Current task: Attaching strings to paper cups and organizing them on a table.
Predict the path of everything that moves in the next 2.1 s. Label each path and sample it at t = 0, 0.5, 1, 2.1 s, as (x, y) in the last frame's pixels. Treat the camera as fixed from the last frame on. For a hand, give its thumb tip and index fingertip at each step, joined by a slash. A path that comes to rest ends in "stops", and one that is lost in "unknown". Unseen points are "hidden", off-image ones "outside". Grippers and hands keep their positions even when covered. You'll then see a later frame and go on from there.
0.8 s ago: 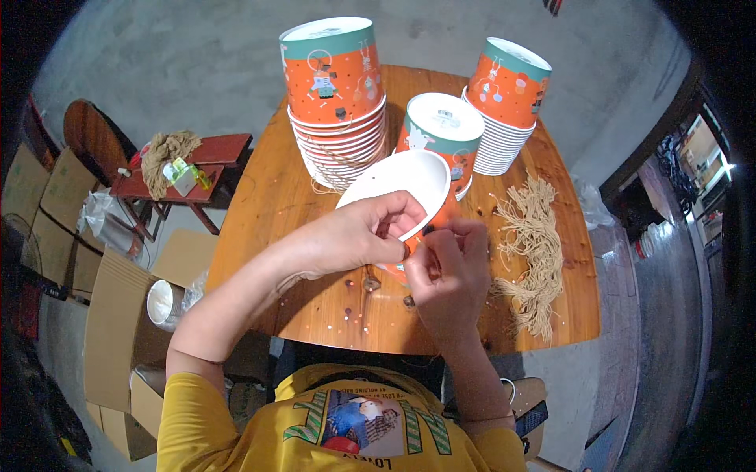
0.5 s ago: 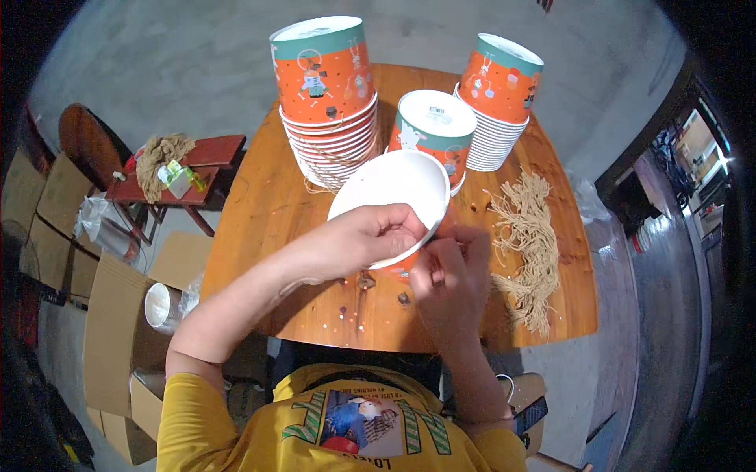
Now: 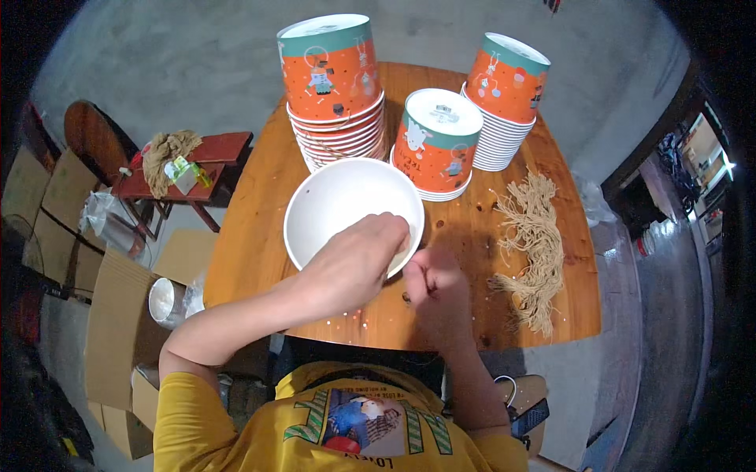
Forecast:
orange paper cup with white interior: (353, 218) (367, 211) (362, 210) (370, 212)
piece of beige twine: (403, 244) (410, 230) (412, 236) hidden
left hand: (395, 246)/(393, 245) (405, 246)/(415, 226) (404, 229)/(427, 198) (423, 245)/(420, 249)
right hand: (408, 270)/(415, 262) (411, 246)/(418, 245) (402, 251)/(408, 247) (425, 231)/(422, 221)

